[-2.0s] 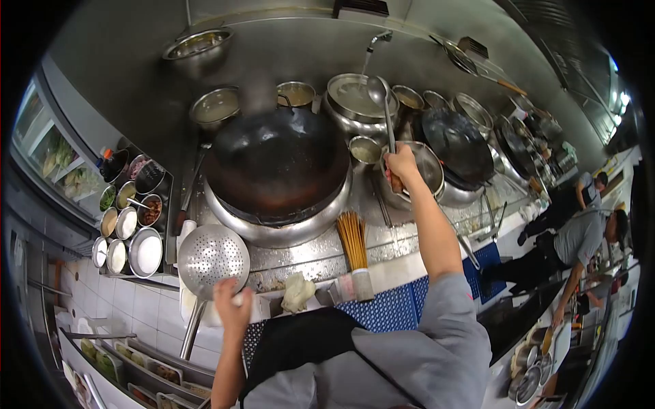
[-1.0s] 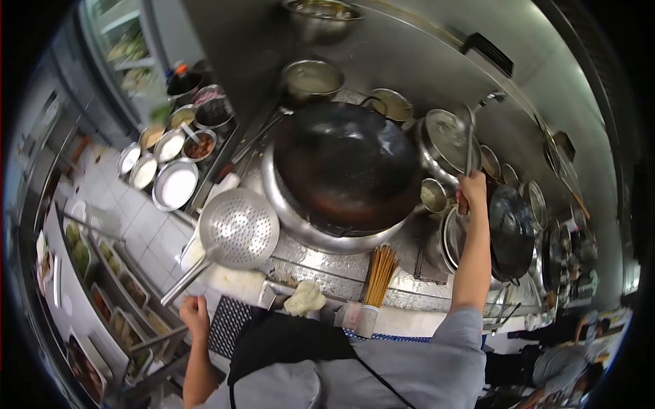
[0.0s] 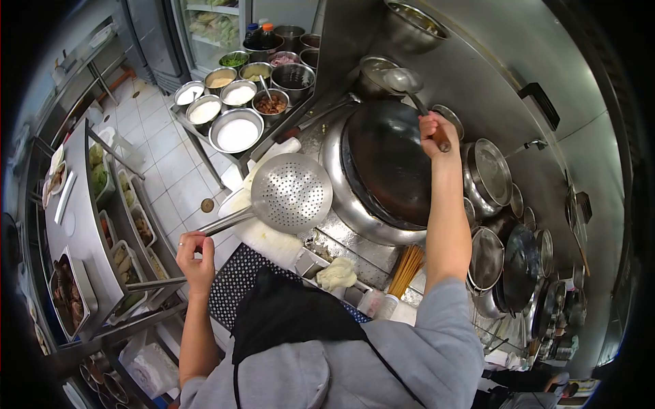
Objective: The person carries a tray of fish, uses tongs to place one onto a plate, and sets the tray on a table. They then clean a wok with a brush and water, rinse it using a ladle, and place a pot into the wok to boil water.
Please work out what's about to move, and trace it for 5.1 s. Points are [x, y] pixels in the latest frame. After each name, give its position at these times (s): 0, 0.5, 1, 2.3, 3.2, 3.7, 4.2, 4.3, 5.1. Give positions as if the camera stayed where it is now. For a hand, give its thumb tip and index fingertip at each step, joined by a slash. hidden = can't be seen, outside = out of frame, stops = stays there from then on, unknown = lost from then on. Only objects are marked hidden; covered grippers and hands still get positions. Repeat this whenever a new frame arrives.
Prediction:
long steel ladle with wooden grip: [418, 102] [443, 121] [497, 186] [412, 126] [420, 291] [417, 291] [418, 291] [418, 290] [423, 294]
left hand: [207, 238]/[205, 242] [216, 227]/[214, 235] [225, 218]/[224, 226] [279, 231]/[279, 230] [386, 238]/[402, 214] [384, 233]/[396, 217] [396, 226]/[389, 221] [399, 226]/[392, 222] [404, 229]/[409, 219]
right hand: [431, 113]/[433, 118] [440, 168]/[450, 151] [484, 206]/[487, 203] [412, 168]/[419, 153] [383, 337]/[402, 329] [380, 330]/[400, 325] [378, 333]/[403, 329] [379, 333]/[403, 330] [394, 338]/[414, 333]

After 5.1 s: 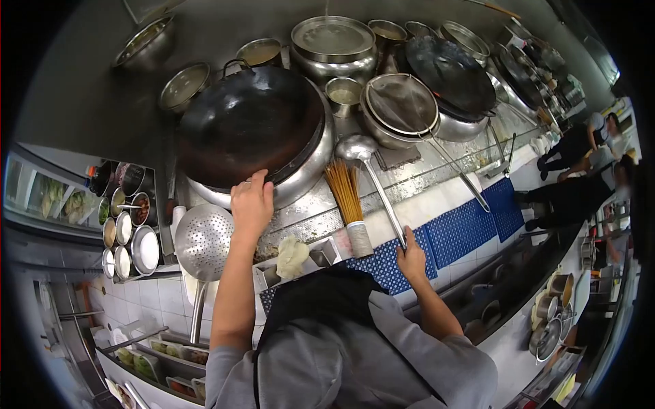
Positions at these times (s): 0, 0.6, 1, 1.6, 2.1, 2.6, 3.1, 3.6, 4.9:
long steel ladle with wooden grip: [380, 191] [377, 119] [357, 64] [384, 86] [384, 193] [381, 219] stops
large perforated steel skimmer: [206, 243] [206, 243] [206, 243] [206, 243] [206, 243] [212, 242] [145, 202] [168, 228] [213, 248]
pale yellow towel: hidden hidden hidden hidden [306, 278] [306, 278] [299, 293] [279, 301] [321, 281]
left hand: [270, 185]/[265, 173] [279, 198]/[266, 172] [278, 205]/[263, 173] [271, 218]/[256, 185] [225, 304]/[213, 291] [218, 329]/[210, 315] [184, 305]/[162, 290] [199, 317]/[188, 299] [300, 272]/[299, 251]
right hand: [398, 249]/[410, 228] [379, 176]/[380, 171] [361, 81]/[362, 86] [401, 114]/[394, 116] [386, 263]/[391, 244] [347, 288]/[351, 275] [310, 284]/[324, 282] [378, 273]/[380, 263] [338, 297]/[346, 294]

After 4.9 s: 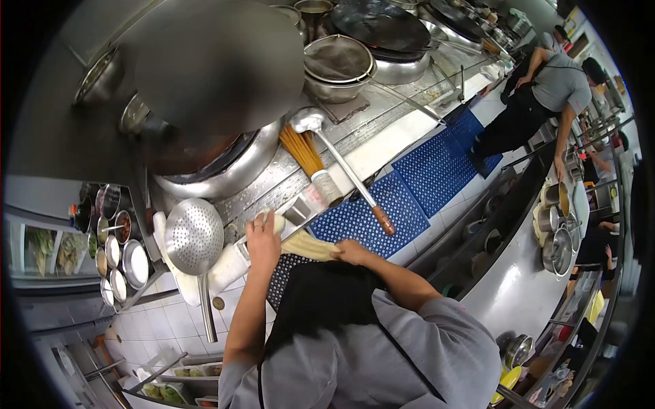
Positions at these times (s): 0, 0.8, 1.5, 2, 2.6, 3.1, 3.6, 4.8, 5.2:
long steel ladle with wooden grip: [343, 165] [343, 165] [343, 165] [343, 165] [343, 165] [343, 165] [339, 156] [357, 152] [357, 152]
pale yellow towel: [307, 246] [313, 256] [293, 259] [296, 242] stops
left hand: [278, 234]/[270, 212] [322, 257]/[323, 260] [289, 270]/[286, 267] unknown
right hand: [328, 257]/[336, 253] [324, 277]/[334, 277] [417, 135]/[426, 129] unknown

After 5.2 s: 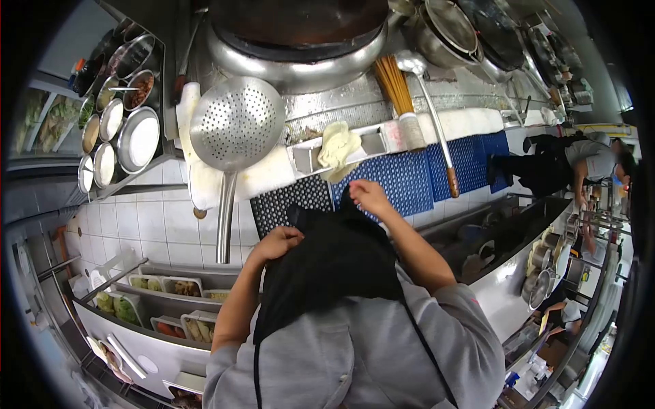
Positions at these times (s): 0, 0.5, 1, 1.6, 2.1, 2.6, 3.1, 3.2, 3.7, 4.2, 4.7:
left hand: [300, 241]/[304, 243] [338, 219]/[343, 214] [325, 202]/[326, 208] [302, 139]/[310, 155] [349, 45]/[341, 41] [372, 41]/[362, 32] [373, 39]/[364, 30] [373, 39]/[364, 30] [370, 40]/[362, 31] [367, 36]/[362, 28] [361, 37]/[358, 36]
right hand: [352, 190]/[349, 189] [380, 165]/[380, 163] outside outside outside outside outside outside outside outside outside

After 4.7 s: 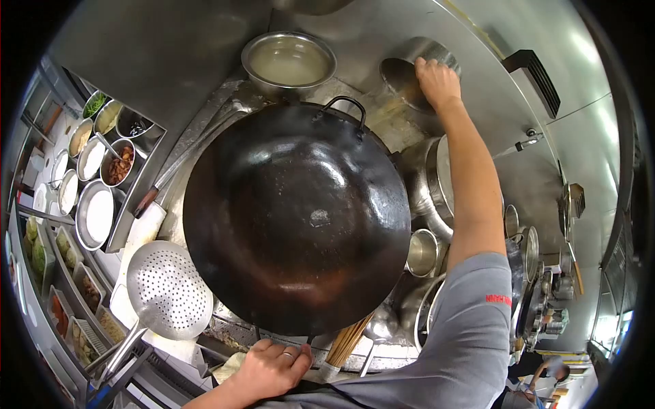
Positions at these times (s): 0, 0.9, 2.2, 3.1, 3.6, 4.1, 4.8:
long steel ladle with wooden grip: [374, 346] [374, 346] hidden [369, 373] [484, 293] [500, 206] [497, 248]
straight-sided steel pot: [418, 74] [434, 60] [313, 212] stops
right hand: [426, 70]/[426, 70] [443, 59]/[444, 58] [352, 233]/[346, 246] [333, 408]/outside [457, 309]/[457, 303] [512, 196]/[514, 201] [473, 277]/[480, 265]

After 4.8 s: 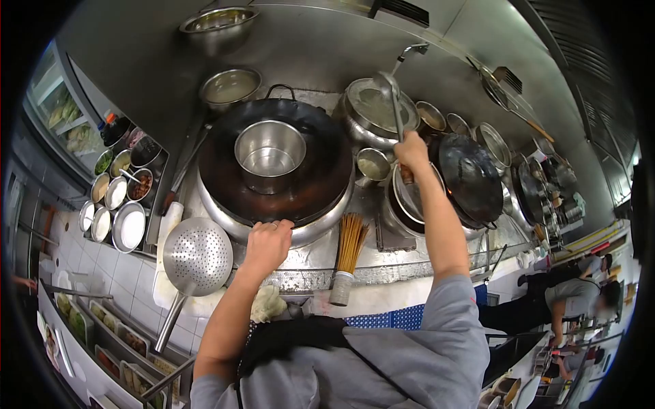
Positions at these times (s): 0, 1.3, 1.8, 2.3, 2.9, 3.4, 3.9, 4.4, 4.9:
long steel ladle with wooden grip: [397, 115] [391, 122] [384, 126] [325, 184] [377, 265] [369, 277] stops
left hand: [289, 233]/[289, 229] [290, 233]/[289, 227] [288, 234]/[286, 229] [286, 235]/[282, 232] [288, 245]/[286, 227] [284, 255]/[287, 235] [279, 250]/[281, 233] [286, 233]/[281, 232] [288, 235]/[283, 233]
right hand: [399, 144]/[404, 138] [388, 140]/[388, 141] [409, 131]/[392, 133] [355, 220]/[343, 209] [366, 333]/[381, 313] [349, 259]/[352, 243] [284, 172]/[294, 166] [296, 182]/[306, 172] [284, 171]/[297, 160]

